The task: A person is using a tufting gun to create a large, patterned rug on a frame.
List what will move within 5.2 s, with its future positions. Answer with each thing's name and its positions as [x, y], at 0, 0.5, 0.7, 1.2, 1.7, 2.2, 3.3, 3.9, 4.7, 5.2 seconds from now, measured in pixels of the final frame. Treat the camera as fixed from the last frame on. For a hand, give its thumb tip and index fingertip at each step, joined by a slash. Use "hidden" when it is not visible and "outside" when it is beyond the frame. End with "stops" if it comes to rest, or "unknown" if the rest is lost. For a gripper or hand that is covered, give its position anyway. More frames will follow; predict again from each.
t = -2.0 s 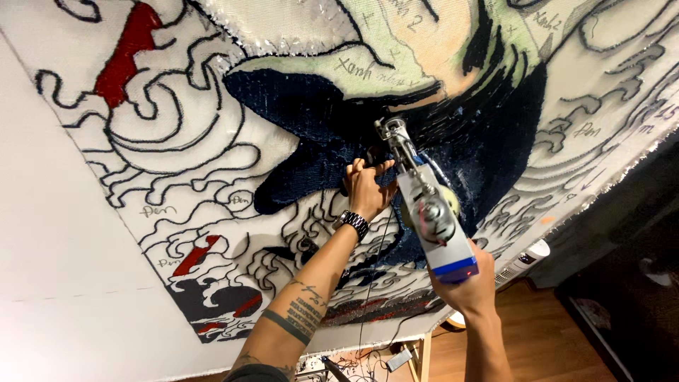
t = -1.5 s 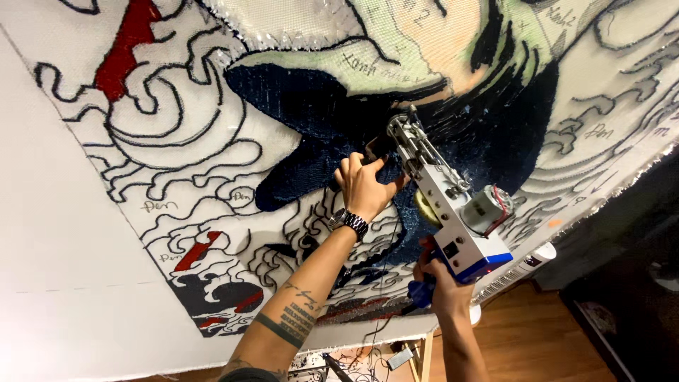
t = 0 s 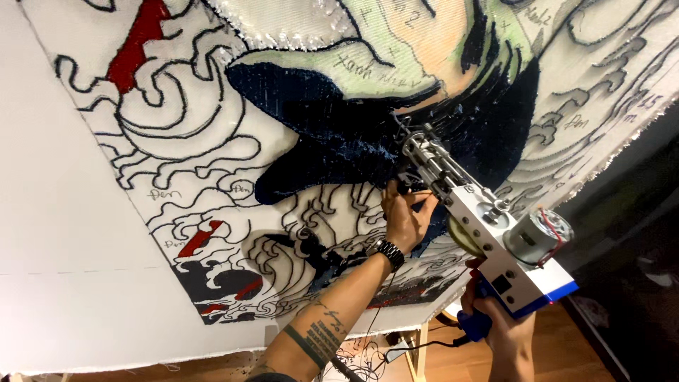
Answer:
white and blue tufting gun: [484, 225] [509, 232] [513, 231] [524, 235] [502, 228] [471, 198] [468, 187] [461, 183] [454, 179] [456, 172]
left hand: [433, 196]/[431, 197] [454, 197]/[450, 196] [455, 194]/[452, 191] [410, 127]/[403, 106] [389, 96]/[384, 98] [389, 97]/[382, 99] [383, 108]/[375, 110] [397, 167]/[394, 165] [377, 150]/[358, 164] [379, 142]/[358, 157]
right hand: [476, 295]/[475, 264] [500, 309]/[489, 275] [501, 313]/[491, 288] [512, 316]/[501, 282] [494, 299]/[495, 268] [470, 265]/[474, 235] [466, 251]/[473, 246] [451, 239]/[445, 221] [438, 231]/[436, 221] [441, 227]/[440, 213]

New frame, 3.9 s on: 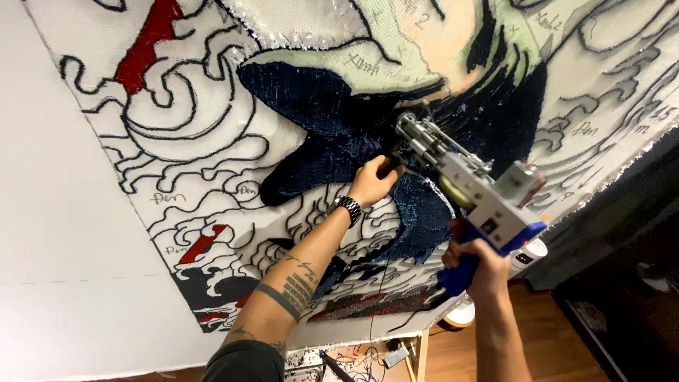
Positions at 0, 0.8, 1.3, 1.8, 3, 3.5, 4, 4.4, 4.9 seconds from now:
white and blue tufting gun: [469, 189] [462, 184] [464, 178] [478, 190] [502, 198] [498, 193] [462, 180] [463, 179] [473, 184]
left hand: [402, 173]/[399, 170] [384, 155]/[363, 169] [386, 147]/[364, 162] [415, 176]/[404, 175] [432, 198]/[430, 193] [434, 191]/[431, 186] [406, 166]/[392, 167] [407, 164]/[386, 171] [415, 172]/[383, 154]
right hand: [460, 245]/[453, 227] [447, 237]/[445, 227] [450, 233]/[449, 219] [466, 244]/[471, 238] [499, 267]/[494, 239] [493, 255]/[494, 235] [451, 243]/[453, 248] [449, 235]/[449, 239] [453, 240]/[458, 241]

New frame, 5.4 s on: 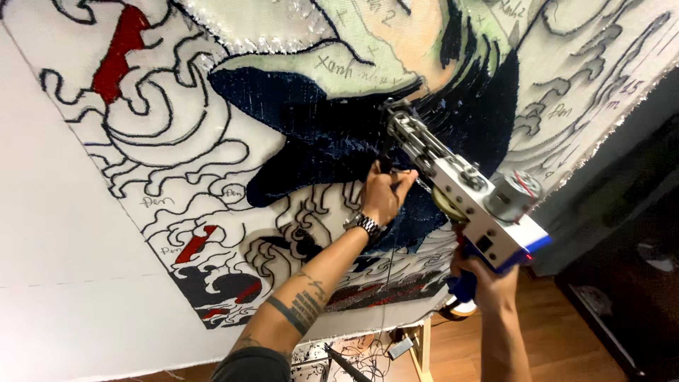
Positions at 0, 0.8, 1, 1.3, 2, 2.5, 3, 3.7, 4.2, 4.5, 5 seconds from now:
white and blue tufting gun: [473, 196] [469, 188] [464, 182] [451, 173] [447, 168] [448, 168] [479, 198] [506, 212] [484, 196] [478, 195] [463, 184]
left hand: [415, 178]/[412, 177] [415, 180]/[410, 177] [416, 177]/[411, 172] [411, 172]/[404, 163] [410, 168]/[395, 153] [411, 164]/[399, 149] [435, 183]/[420, 168] [440, 190]/[439, 189] [418, 194]/[417, 200] [411, 198]/[409, 199] [407, 187]/[405, 188]
right hand: [452, 256]/[457, 261] [459, 243]/[467, 239] [455, 240]/[460, 234] [439, 232]/[442, 237] [436, 224]/[431, 218] [434, 217]/[436, 229] [467, 261]/[471, 238] [495, 285]/[505, 247] [478, 265]/[476, 239] [468, 260]/[471, 239] [454, 245]/[456, 234]

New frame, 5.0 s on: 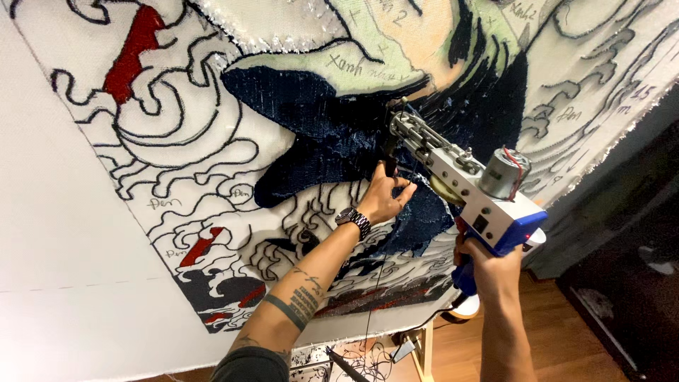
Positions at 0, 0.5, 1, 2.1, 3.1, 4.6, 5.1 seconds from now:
white and blue tufting gun: [467, 186] [427, 185] [446, 174] [486, 199] [487, 205] [431, 177] [444, 175]
left hand: [410, 189]/[408, 190] [401, 175]/[396, 164] [410, 173]/[392, 160] [439, 180]/[425, 171] [422, 193]/[415, 192] [399, 169]/[386, 157] [414, 167]/[386, 149]
right hand: [460, 247]/[462, 236] [439, 243]/[446, 226] [430, 230]/[435, 231] [475, 261]/[475, 242] [475, 267]/[477, 247] [422, 230]/[431, 223] [427, 228]/[433, 235]

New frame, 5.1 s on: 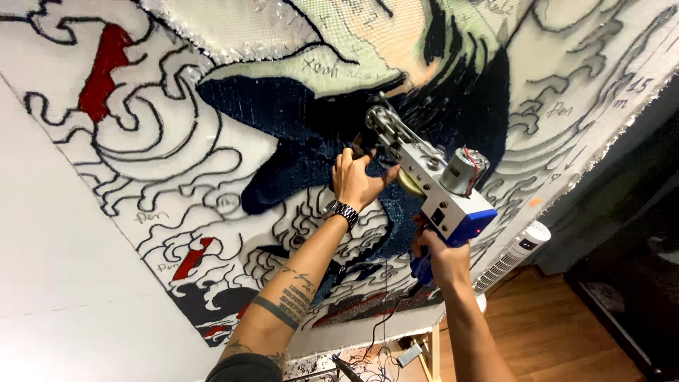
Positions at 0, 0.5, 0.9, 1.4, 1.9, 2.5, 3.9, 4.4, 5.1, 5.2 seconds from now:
white and blue tufting gun: [431, 178] [436, 178] [436, 178] [434, 178] [462, 212] [465, 259] [441, 253] [422, 198] [415, 185] [414, 181]
left hand: [401, 172]/[374, 155] [401, 170]/[383, 153] [400, 164]/[391, 159] [390, 155]/[385, 153] [409, 182]/[404, 181] [411, 228]/[407, 228] [379, 241]/[369, 243] [391, 194]/[361, 163] [364, 195]/[369, 186] [360, 187]/[359, 155]
right hand: [414, 234]/[421, 241] [424, 230]/[423, 232] [417, 234]/[421, 245] [423, 235]/[430, 245] [448, 263]/[456, 278] [458, 318]/[463, 307] [455, 313]/[447, 292] [456, 256]/[470, 247] [464, 236]/[461, 209] [469, 229]/[457, 199]

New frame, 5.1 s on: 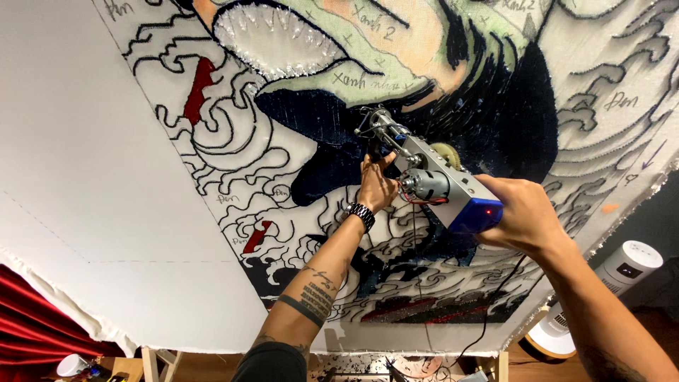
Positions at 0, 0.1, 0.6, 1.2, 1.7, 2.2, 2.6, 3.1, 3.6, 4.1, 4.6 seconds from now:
white and blue tufting gun: [435, 175] [435, 172] [432, 162] [432, 143] [421, 151] [412, 150] [416, 158] [478, 199] [466, 216] [471, 234] [505, 181]
left hand: [393, 186]/[400, 178] [390, 179]/[392, 150] [406, 167]/[389, 149] [397, 155]/[381, 141] [391, 154]/[374, 140] [384, 153]/[369, 137] [388, 159]/[371, 140] [419, 174]/[415, 163] [363, 143]/[359, 145] [359, 131]/[357, 116] [389, 167]/[387, 139]
right hand: [469, 221]/[469, 195] [476, 216]/[467, 187] [486, 195]/[470, 158] [472, 181]/[477, 166] [475, 192]/[472, 163] [459, 195]/[462, 167] [452, 195]/[437, 155] [479, 261]/[487, 239] [454, 276]/[467, 276] [465, 300]/[473, 282] [495, 266]/[489, 241]

